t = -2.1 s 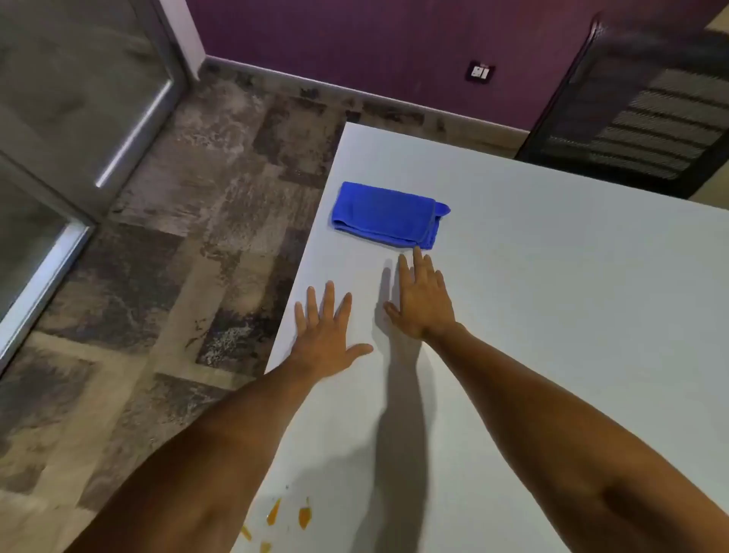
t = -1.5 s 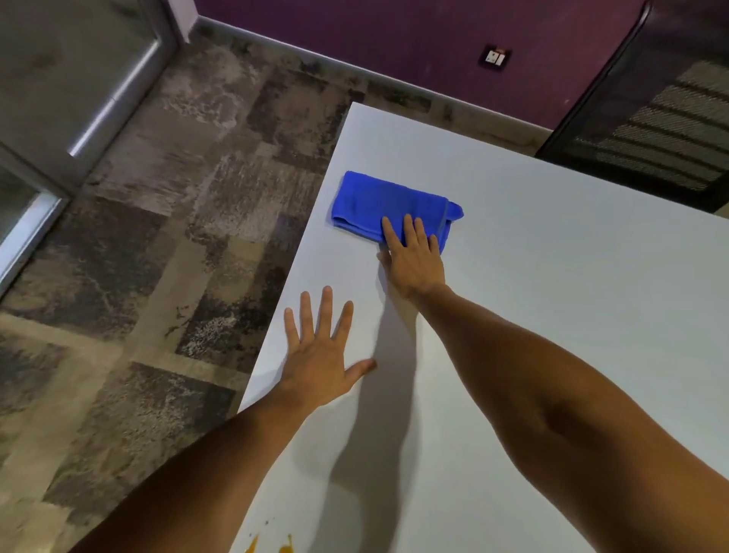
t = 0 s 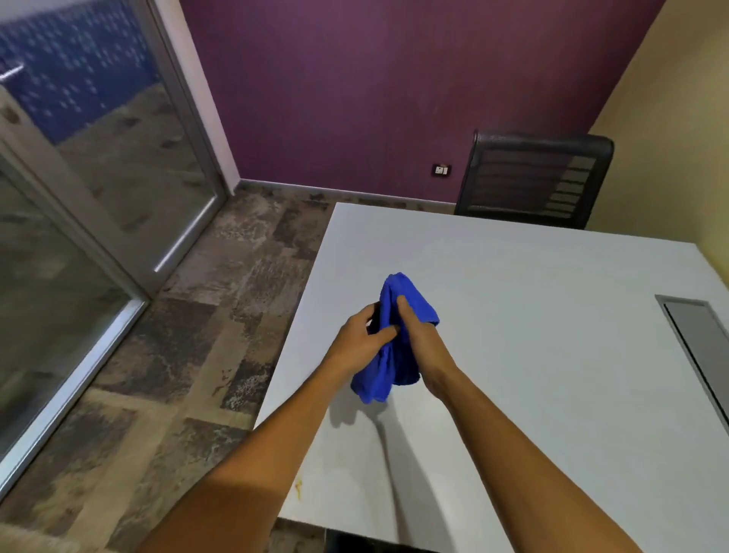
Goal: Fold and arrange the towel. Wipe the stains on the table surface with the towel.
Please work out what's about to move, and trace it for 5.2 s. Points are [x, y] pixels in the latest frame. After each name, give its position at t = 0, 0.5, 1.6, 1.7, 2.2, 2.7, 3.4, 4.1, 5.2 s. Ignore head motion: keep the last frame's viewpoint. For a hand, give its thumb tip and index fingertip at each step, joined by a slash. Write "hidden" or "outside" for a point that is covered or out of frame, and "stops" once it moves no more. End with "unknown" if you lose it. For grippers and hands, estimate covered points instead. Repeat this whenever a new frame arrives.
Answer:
blue towel: [393, 340] [372, 429] [307, 486] [301, 493] outside [272, 539] [250, 442] [316, 441] [274, 441]
left hand: [398, 325]/[394, 307] [344, 394]/[360, 401] [265, 478]/[268, 448] [261, 490]/[260, 473] outside/[320, 533] [278, 529]/[275, 503] [241, 444]/[242, 431] [344, 483]/[345, 443] [298, 444]/[285, 414]
right hand: [399, 301]/[379, 315] [385, 399]/[385, 413] [363, 456]/[363, 405] [364, 456]/[372, 428] [335, 480]/[342, 461] [368, 465]/[379, 412] [364, 480]/[407, 446] [358, 493]/[404, 449] [358, 490]/[403, 443]

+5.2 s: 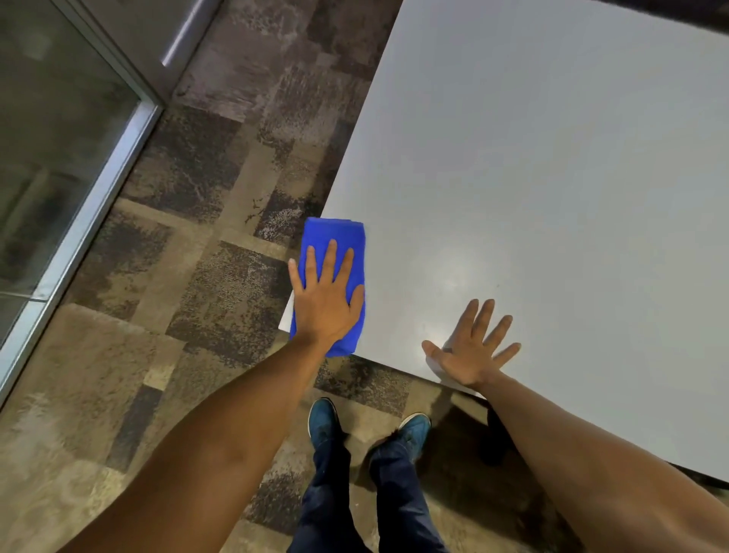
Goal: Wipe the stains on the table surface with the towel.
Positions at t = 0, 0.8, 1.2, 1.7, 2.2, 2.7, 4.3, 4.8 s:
blue towel: [333, 279] [278, 314] [305, 246] [361, 282] [353, 274] [311, 250] [312, 255] [228, 266]
left hand: [356, 285]/[341, 253] [264, 308]/[247, 291] [307, 247]/[292, 217] [387, 313]/[383, 295] [365, 304]/[372, 271] [317, 270]/[311, 241] [314, 289]/[319, 249] [228, 286]/[219, 255]

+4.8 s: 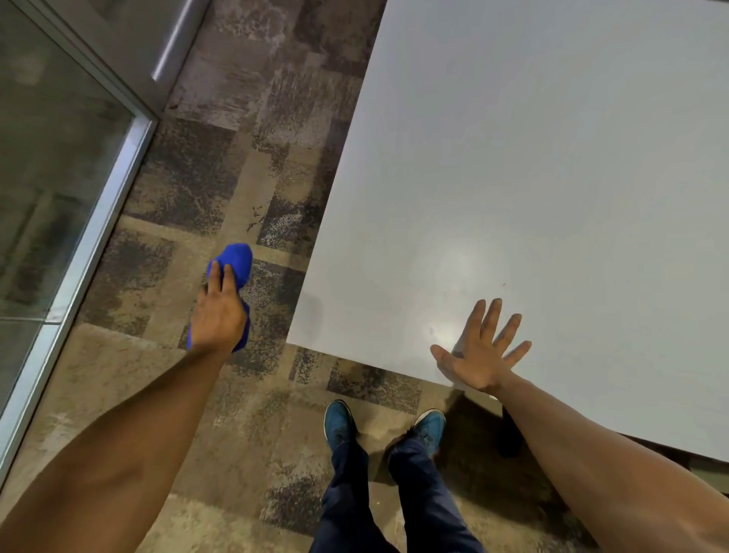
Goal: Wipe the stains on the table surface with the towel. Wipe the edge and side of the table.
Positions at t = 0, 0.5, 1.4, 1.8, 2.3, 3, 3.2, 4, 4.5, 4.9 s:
blue towel: [231, 283] [266, 404] [327, 500] [369, 445] [381, 390] [395, 359] [376, 351] [225, 347] [353, 385] [367, 375]
left hand: [233, 303]/[222, 272] [241, 398]/[239, 389] [305, 506]/[306, 483] [348, 453]/[349, 433] [351, 403]/[346, 390] [376, 359]/[362, 361] [354, 354]/[346, 356] [200, 375]/[195, 385] [337, 386]/[328, 396] [338, 373]/[349, 359]
right hand: [429, 341]/[477, 304] [423, 343]/[474, 305] [393, 321]/[399, 285] [391, 316]/[399, 280] [388, 319]/[397, 278] [397, 307]/[397, 275] [398, 306]/[401, 275] [389, 317]/[396, 279] stops

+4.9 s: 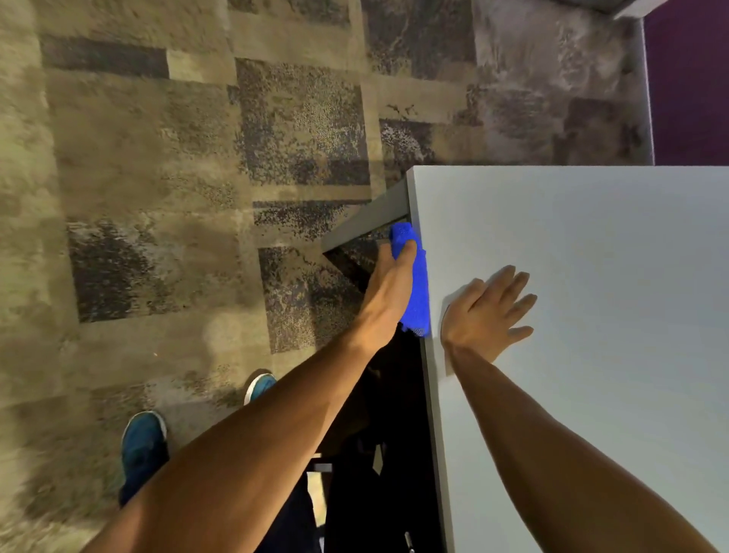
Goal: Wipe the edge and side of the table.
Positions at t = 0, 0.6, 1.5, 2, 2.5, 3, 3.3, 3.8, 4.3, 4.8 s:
blue towel: [412, 279] [419, 236] [346, 131] [344, 252] [356, 256] [415, 328] [393, 343] [341, 269] [309, 144] [320, 101]
left hand: [414, 243]/[413, 252] [437, 242]/[406, 233] [328, 101]/[317, 119] [326, 242]/[315, 236] [334, 239]/[327, 251] [415, 338]/[404, 338] [386, 327]/[370, 321] [324, 228]/[333, 242] [279, 121]/[292, 116] [301, 11]/[340, 82]
right hand: [484, 282]/[513, 273] [485, 284]/[513, 274] [483, 280]/[516, 273] [484, 279]/[510, 275] [476, 282]/[505, 276] [479, 284]/[509, 273] [477, 281]/[510, 272] [476, 282]/[507, 277] [489, 269]/[510, 269] [480, 195]/[508, 211]

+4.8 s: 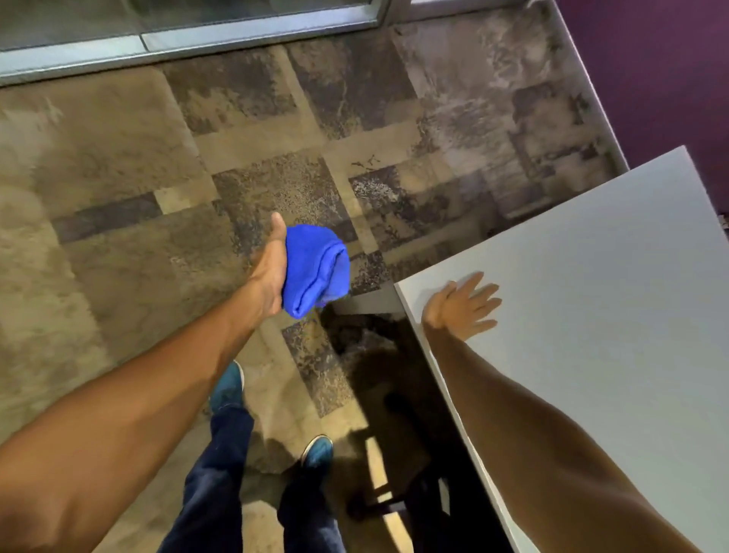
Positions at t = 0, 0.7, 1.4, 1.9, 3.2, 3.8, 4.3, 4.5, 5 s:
blue towel: [313, 269] [369, 242] [372, 281] [385, 264] [404, 271] [438, 259] [466, 250] [435, 261] [361, 282]
left hand: [281, 217]/[323, 248] [376, 220]/[378, 230] [372, 265]/[387, 264] [377, 259]/[393, 235] [397, 257]/[409, 260] [436, 249]/[438, 255] [470, 232]/[469, 238] [438, 250]/[443, 253] [368, 267]/[372, 272]

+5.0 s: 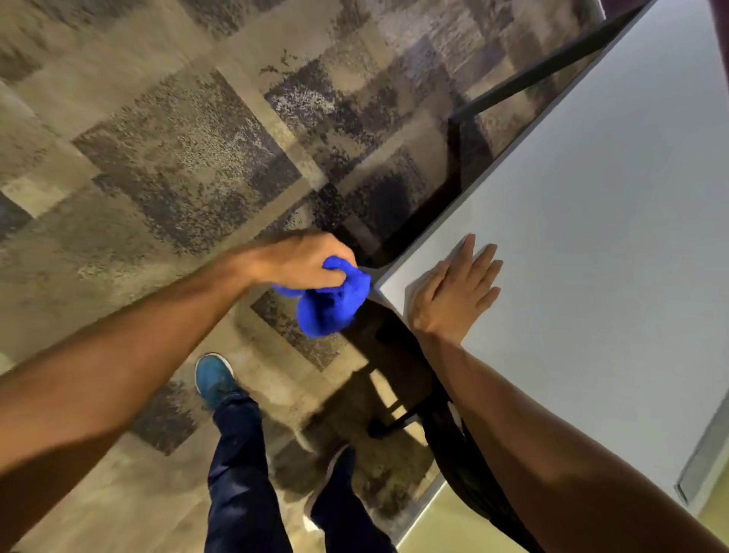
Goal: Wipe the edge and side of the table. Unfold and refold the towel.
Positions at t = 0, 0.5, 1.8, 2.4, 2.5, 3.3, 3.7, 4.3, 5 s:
blue towel: [333, 299] [441, 199] [366, 238] [451, 200] [457, 202] [375, 297] [390, 340] [381, 428] outside
left hand: [335, 274]/[343, 282] [449, 178]/[446, 173] [368, 191]/[377, 201] [449, 188]/[460, 177] [462, 199]/[464, 193] [384, 299]/[374, 290] [393, 331]/[392, 326] [407, 398]/[408, 383] outside/[641, 426]
right hand: [446, 259]/[474, 239] [451, 262]/[476, 239] [450, 264]/[474, 242] [450, 265]/[477, 241] [449, 266]/[476, 241] [447, 264]/[473, 241] [440, 261]/[472, 239] [443, 277]/[470, 240] outside

